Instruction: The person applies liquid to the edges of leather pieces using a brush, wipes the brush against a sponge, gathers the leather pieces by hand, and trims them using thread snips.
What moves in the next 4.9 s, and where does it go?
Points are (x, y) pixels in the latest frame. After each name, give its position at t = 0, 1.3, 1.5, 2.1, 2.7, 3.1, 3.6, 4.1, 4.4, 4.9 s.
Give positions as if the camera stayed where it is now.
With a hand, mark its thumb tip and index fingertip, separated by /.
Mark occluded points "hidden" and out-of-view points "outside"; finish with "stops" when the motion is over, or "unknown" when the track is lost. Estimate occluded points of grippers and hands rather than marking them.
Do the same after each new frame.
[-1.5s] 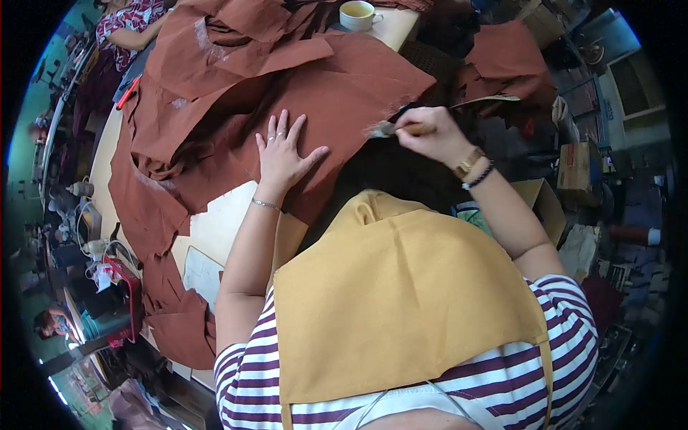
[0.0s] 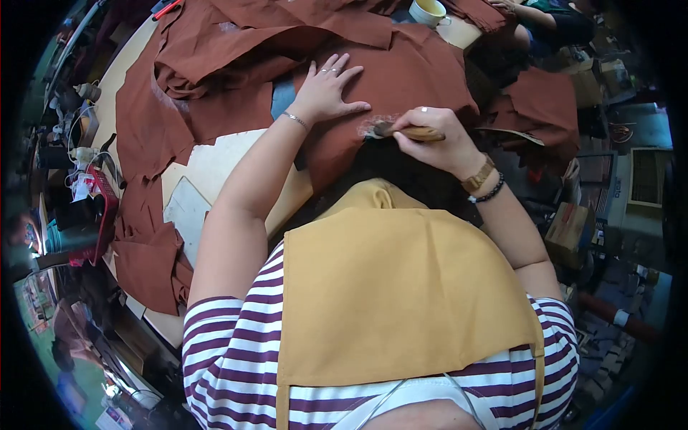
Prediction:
wooden-handled brush: (402, 131) (529, 131) (530, 129) (499, 81) (477, 70) (513, 73) (494, 79) (463, 92) (495, 72) (662, 152)
rust-brown leather piece: (387, 91) outside outside (228, 19) stops
rust-brown leather piece: (151, 269) (151, 269) (151, 269) (151, 269) (145, 272) (119, 198) (279, 112) (287, 116) (436, 81) (610, 134)
right hand: (402, 136)/(404, 130) (534, 131)/(532, 128) (534, 131)/(532, 126) (506, 80)/(499, 73) (480, 72)/(473, 60) (491, 82)/(498, 73) (463, 93)/(484, 82) (433, 119)/(458, 99) (457, 99)/(494, 72) unknown

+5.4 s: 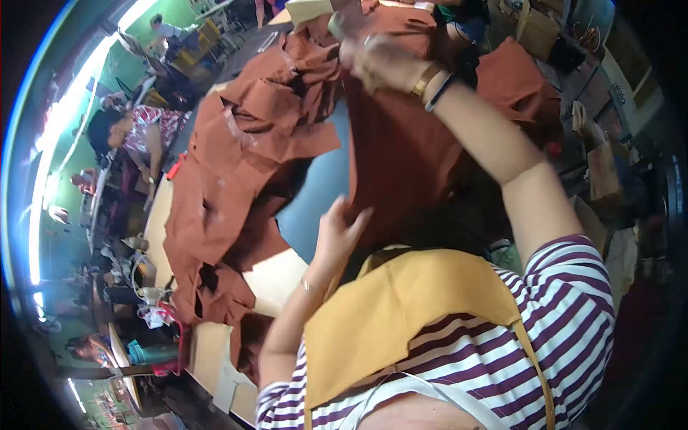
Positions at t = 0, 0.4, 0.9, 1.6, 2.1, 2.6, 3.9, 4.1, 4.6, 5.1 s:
wooden-handled brush: (353, 45) (297, 138) (364, 66) (370, 61) (369, 62) (441, 109) (417, 145) (440, 144) (427, 146) (425, 155)
rust-brown leather piece: (400, 150) (367, 182) (347, 172) (347, 172) (347, 172) (347, 172) (347, 172) (347, 172) (356, 168) (348, 163)
left hand: (369, 211)/(352, 214) (365, 203)/(345, 182) (343, 217)/(320, 195) (343, 215)/(319, 196) unknown
right hand: (356, 67)/(350, 60) (300, 153)/(300, 145) (349, 73)/(356, 67) (365, 66)/(367, 63) (365, 64)/(363, 61) (448, 104)/(446, 103) (413, 147)/(414, 144) (438, 148)/(438, 144) (426, 149)/(427, 144) (425, 158)/(426, 155)

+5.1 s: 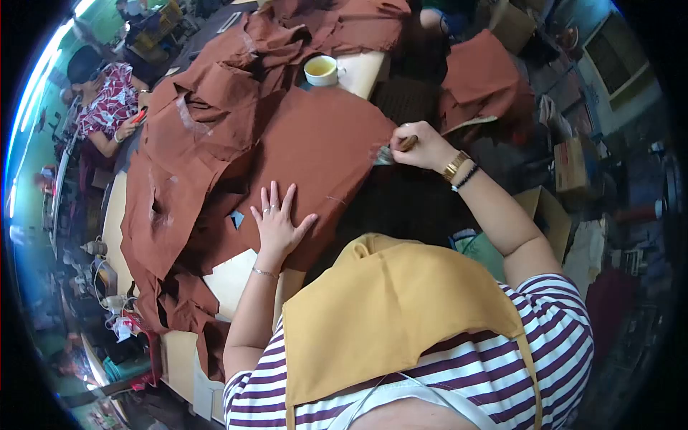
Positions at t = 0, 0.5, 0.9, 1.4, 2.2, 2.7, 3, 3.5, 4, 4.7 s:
wooden-handled brush: (398, 148) (393, 155) (383, 164) (377, 178) (368, 194) (336, 206) (341, 208) (321, 228) (368, 196) (440, 107)
rust-brown leather piece: (312, 156) (308, 156) (306, 167) (306, 167) (306, 167) (309, 165) (313, 166) (321, 159) (323, 155) (194, 112)
left hand: (315, 215)/(291, 184) (307, 203)/(286, 171) (309, 207)/(283, 177) (309, 206)/(278, 176) (308, 201)/(279, 171) (309, 194)/(286, 160) (310, 191)/(290, 156) (308, 185)/(289, 152) (273, 182)/(265, 179) (76, 201)/(75, 195)
right hand: (398, 152)/(399, 148) (396, 152)/(397, 149) (382, 165)/(382, 160) (377, 177)/(379, 172) (366, 196)/(367, 191) (335, 213)/(336, 209) (342, 213)/(340, 207) (324, 231)/(319, 227) (370, 201)/(368, 195) (438, 108)/(436, 105)

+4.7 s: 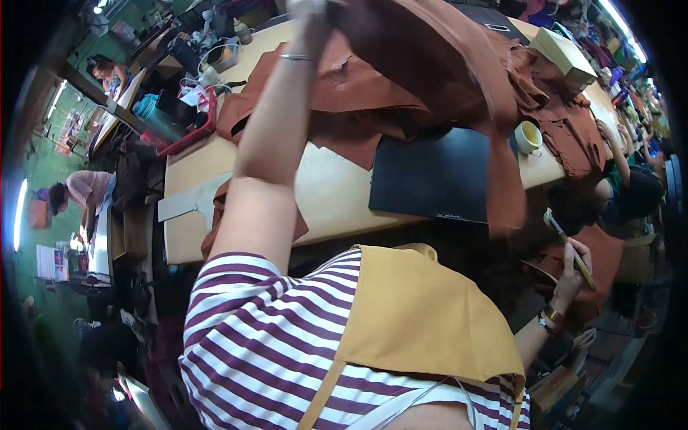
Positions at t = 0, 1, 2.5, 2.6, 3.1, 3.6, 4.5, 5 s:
wooden-handled brush: (569, 247) (526, 179) (624, 357) (624, 370) (617, 286) (582, 183) (562, 138) (576, 161)
rust-brown leather piece: (441, 54) (376, 68) stops
rust-brown leather piece: (224, 215) (244, 214) (568, 285) (577, 290) (551, 248) (485, 195) stops
left hand: outside (273, 201)/(269, 198) (491, 260)/(502, 249) (487, 263)/(491, 257) (430, 186)/(426, 180) (460, 204)/(459, 169) (440, 200)/(437, 164) (452, 203)/(459, 169)
right hand: (568, 247)/(568, 244) (525, 177)/(526, 169) unknown

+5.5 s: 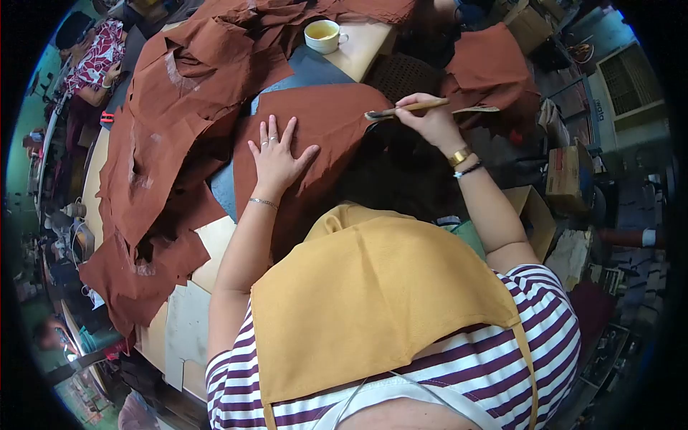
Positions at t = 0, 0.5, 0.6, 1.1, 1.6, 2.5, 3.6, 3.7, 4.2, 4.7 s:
wooden-handled brush: (404, 109) (389, 110) (409, 112) (402, 110) (384, 123) (375, 126) (342, 159) (365, 152) (324, 170) (320, 188)
rust-brown leather piece: (306, 140) (306, 140) (306, 140) (306, 140) (313, 133) (301, 138) (282, 146) stops
right hand: (399, 111)/(400, 106) (388, 113)/(388, 109) (406, 117)/(408, 113) (401, 113)/(403, 109) (384, 129)/(382, 122) (375, 131)/(375, 126) (340, 165)/(343, 159) (364, 156)/(366, 150) (323, 176)/(323, 168) (322, 193)/(320, 186)

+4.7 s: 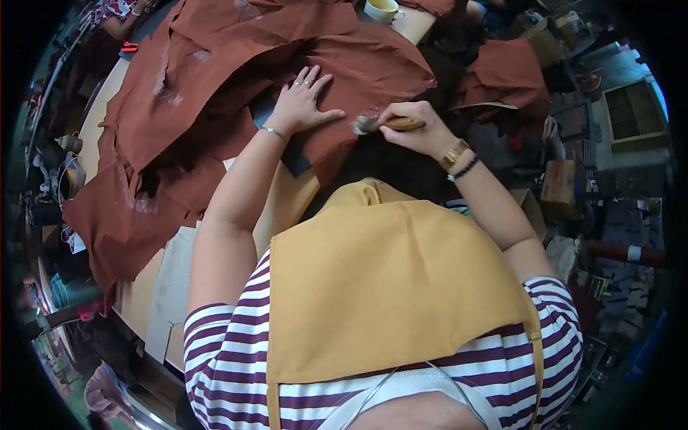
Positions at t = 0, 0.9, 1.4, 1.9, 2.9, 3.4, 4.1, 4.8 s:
wooden-handled brush: (387, 125) (399, 136) (453, 131) (507, 159) (441, 64) (428, 51) (413, 39) (477, 67)
rust-brown leather piece: (353, 81) (353, 81) (368, 72) outside outside stops
dark blue-black board: (269, 118) (269, 118) (269, 118) (269, 118) (352, 79) (353, 81) (348, 76) (363, 66)
left hand: (342, 117)/(327, 76) (340, 106)/(333, 70) (317, 97)/(306, 86) outside (333, 163)/(284, 143) (350, 175)/(317, 169) (329, 177)/(305, 165) (417, 86)/(399, 50)
right hand: (388, 130)/(387, 123) (395, 142)/(393, 134) (451, 131)/(452, 128) (504, 157)/(504, 155) (432, 91)/(439, 68) (428, 71)/(426, 56) (413, 58)/(409, 42) (467, 75)/(474, 70)

